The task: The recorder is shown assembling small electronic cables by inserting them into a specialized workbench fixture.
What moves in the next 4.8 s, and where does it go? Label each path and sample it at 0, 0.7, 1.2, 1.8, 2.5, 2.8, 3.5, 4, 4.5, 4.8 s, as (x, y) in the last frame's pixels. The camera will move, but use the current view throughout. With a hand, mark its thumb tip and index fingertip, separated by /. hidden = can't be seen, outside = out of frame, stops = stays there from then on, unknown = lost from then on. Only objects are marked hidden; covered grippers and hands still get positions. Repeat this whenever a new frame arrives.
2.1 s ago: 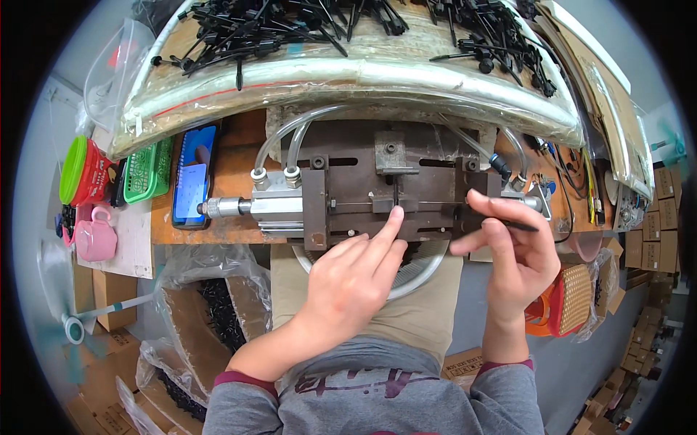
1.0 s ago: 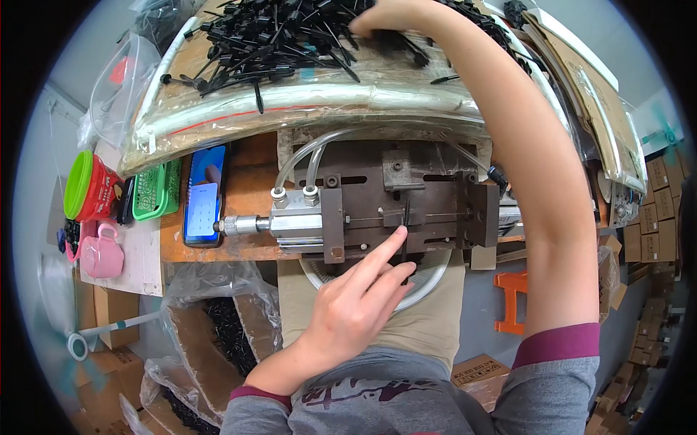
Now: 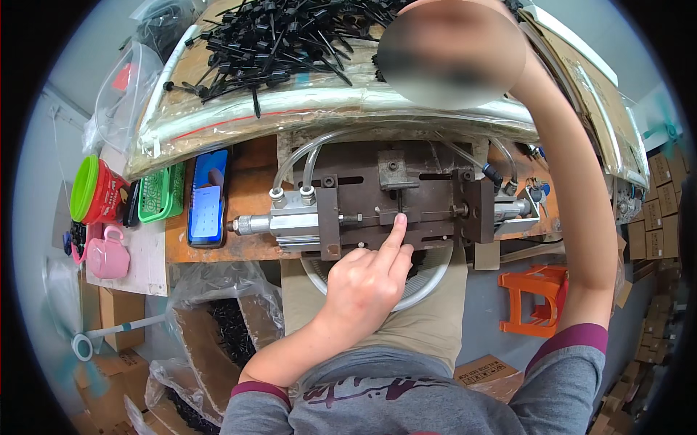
black plastic wand with cap: hidden (451, 131) (456, 110) (501, 33) (471, 189) (433, 232) (407, 225) hidden hidden hidden
black plastic wand with cap: hidden hidden (446, 70) (365, 89) (404, 207) hidden hidden hidden hidden hidden
bunch of black plastic wands: hidden hidden hidden hidden hidden hidden hidden hidden (460, 26) (515, 42)
left hand: (407, 270)/(406, 252) (458, 83)/(462, 77) (438, 62)/(447, 55) (383, 110)/(385, 72) (401, 271)/(406, 250) (405, 240)/(408, 216) (388, 87)/(373, 77) (395, 281)/(401, 252) (404, 269)/(405, 254) (409, 273)/(410, 253)
right hand: (426, 37)/(425, 27) (447, 151)/(449, 124) (457, 147)/(457, 115) (514, 33)/(488, 20) (458, 241)/(467, 210) (432, 273)/(435, 252) (431, 205)/(438, 181) (403, 49)/(393, 38) (433, 25)/(430, 17) (478, 56)/(475, 32)

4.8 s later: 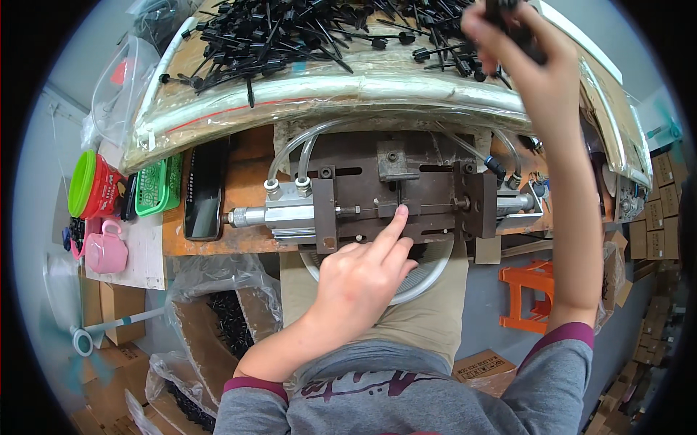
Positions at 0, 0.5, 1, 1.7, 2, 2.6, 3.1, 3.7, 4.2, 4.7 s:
bunch of black plastic wands: (514, 29) (454, 201) (469, 214) (489, 239) (469, 284) (487, 265) (505, 263) (467, 253) (465, 231) (397, 201)
black plastic wand with cap: hidden (411, 227) (399, 202) hidden hidden hidden hidden hidden hidden hidden
black plastic wand with cap: hidden hidden hidden hidden hidden (397, 249) (401, 205) hidden hidden hidden
black plastic wand with cap: hidden hidden hidden hidden hidden hidden hidden (405, 228) (398, 203) hidden
left hand: (406, 266)/(407, 246) (406, 285)/(411, 254) (400, 266)/(401, 244) (399, 263)/(402, 244) (412, 280)/(427, 246) (413, 291)/(410, 256) (396, 267)/(401, 244) (406, 285)/(409, 259) (400, 272)/(404, 247) (421, 55)/(420, 42)
right hand: (475, 44)/(472, 20) (449, 219)/(447, 193) (465, 231)/(463, 207) (458, 241)/(466, 219) (441, 288)/(439, 269) (452, 274)/(462, 246) (477, 262)/(495, 245) (432, 275)/(455, 231) (444, 273)/(464, 250) (408, 262)/(410, 255)

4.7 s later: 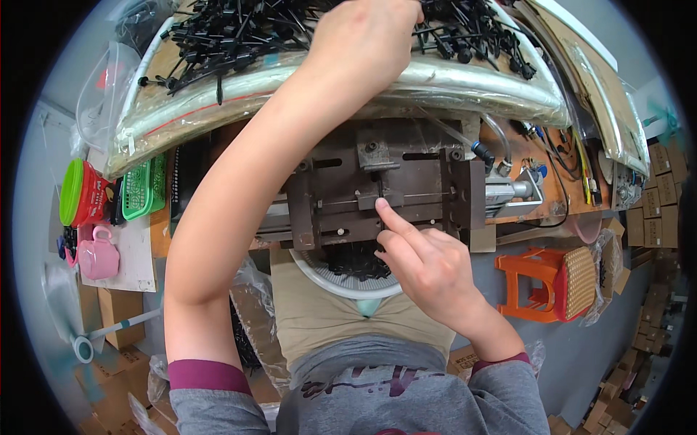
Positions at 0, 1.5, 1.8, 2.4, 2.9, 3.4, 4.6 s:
bunch of black plastic wands: hidden (374, 30) (410, 7) (449, 97) (468, 212) (486, 218) (478, 228)
black plastic wand with cap: hidden hidden hidden hidden (374, 208) (383, 190) hidden
left hand: (401, 40)/(400, 27) (387, 258)/(389, 240) (387, 255)/(387, 237) (380, 257)/(373, 208) (378, 273)/(381, 248) (388, 259)/(389, 236) (395, 267)/(397, 243)
right hand: (394, 254)/(395, 247) (391, 37)/(370, 23) outside (423, 77)/(420, 82) (449, 185)/(449, 188) (463, 196)/(467, 195) (459, 212)/(460, 212)

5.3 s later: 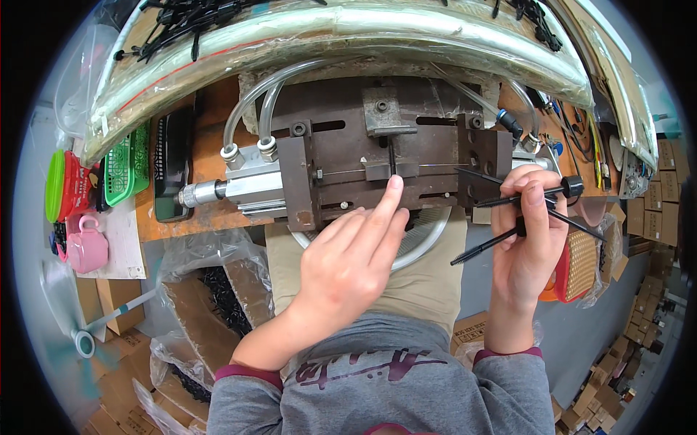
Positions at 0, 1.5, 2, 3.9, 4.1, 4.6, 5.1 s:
bunch of black plastic wands: (528, 207) (522, 215) (523, 216) (452, 249) (448, 248) (497, 227) (452, 204)
black plastic wand with cap: hidden (387, 184) (393, 170) hidden hidden hidden hidden
left hand: (394, 237)/(399, 214) (407, 241)/(416, 215) (393, 238)/(405, 212) (424, 286)/(432, 261) (429, 293)/(436, 269) (392, 238)/(395, 217) (399, 227)/(397, 196)
right hand: (530, 189)/(529, 186) (497, 206)/(505, 191) (500, 206)/(511, 195) (404, 289)/(429, 245) (398, 300)/(415, 250) (558, 237)/(467, 205) (441, 259)/(456, 230)

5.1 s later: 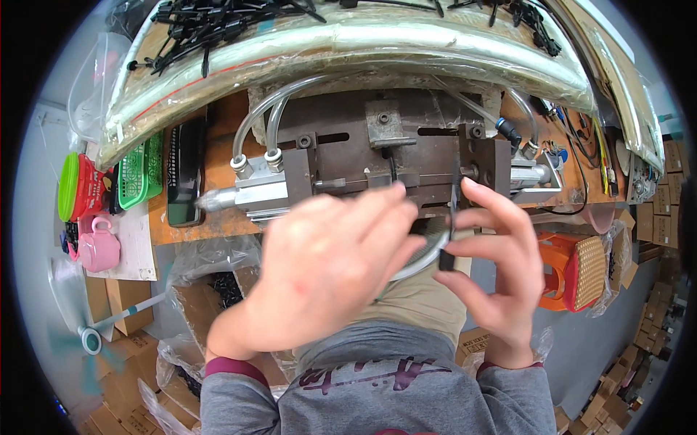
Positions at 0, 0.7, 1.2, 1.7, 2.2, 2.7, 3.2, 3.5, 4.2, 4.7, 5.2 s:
bunch of black plastic wands: (452, 212) (396, 171) hidden hidden hidden hidden hidden hidden hidden hidden hidden
black plastic wand with cap: hidden (395, 1) (381, 23) (386, 170) (396, 164) hidden hidden hidden hidden hidden hidden
black plastic wand with cap: hidden hidden hidden hidden hidden outside outside (536, 103) (469, 241) (423, 224) (394, 172)
bunch of black plastic wands: hidden hidden hidden hidden outside outside (420, 133) (429, 142) hidden hidden (349, 169)
left hand: (401, 234)/(398, 205) (360, 3)/outside (343, 78)/(353, 36) (394, 254)/(395, 231) (405, 244)/(402, 219) outside (418, 23)/outside (379, 137)/(425, 114) (430, 137)/(432, 134) (418, 127)/(425, 123) (341, 170)/(353, 148)
right hand: (442, 266)/(455, 237) (406, 237)/(409, 215) outside outside outside outside outside (503, 171)/(534, 129) (425, 296)/(455, 278) (416, 268)/(421, 251) (403, 240)/(403, 223)

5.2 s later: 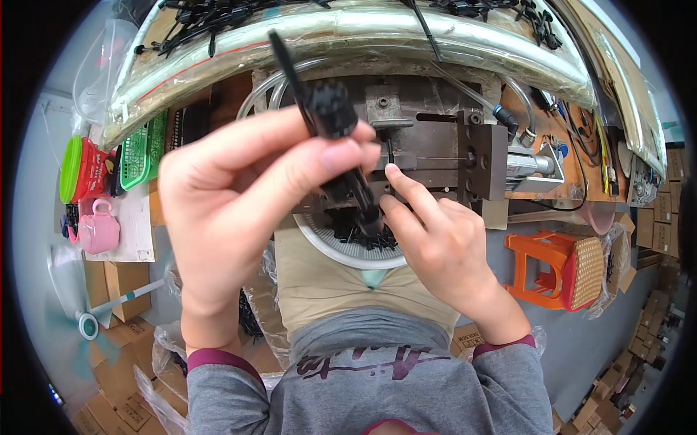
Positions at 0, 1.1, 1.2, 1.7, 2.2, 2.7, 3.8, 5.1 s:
bunch of black plastic wands: (338, 141) (276, 181) (283, 181) (328, 181) (329, 157) (388, 153) hidden hidden
black plastic wand with cap: hidden hidden hidden (393, 203) (390, 151) hidden hidden hidden
bunch of black plastic wands: hidden hidden hidden hidden hidden hidden outside (439, 93)
left hand: (331, 142)/(344, 123) (294, 191)/(299, 165) (296, 186)/(305, 162) (331, 186)/(342, 157) (338, 221)/(321, 118) (393, 231)/(389, 208) (387, 234)/(389, 214) (391, 209)/(368, 128)
right hand: (398, 224)/(398, 206) (406, 229)/(401, 210) (403, 224)/(399, 208) (402, 265)/(400, 241) (399, 224)/(399, 207) (418, 41)/(429, 22) outside (453, 61)/(435, 72)

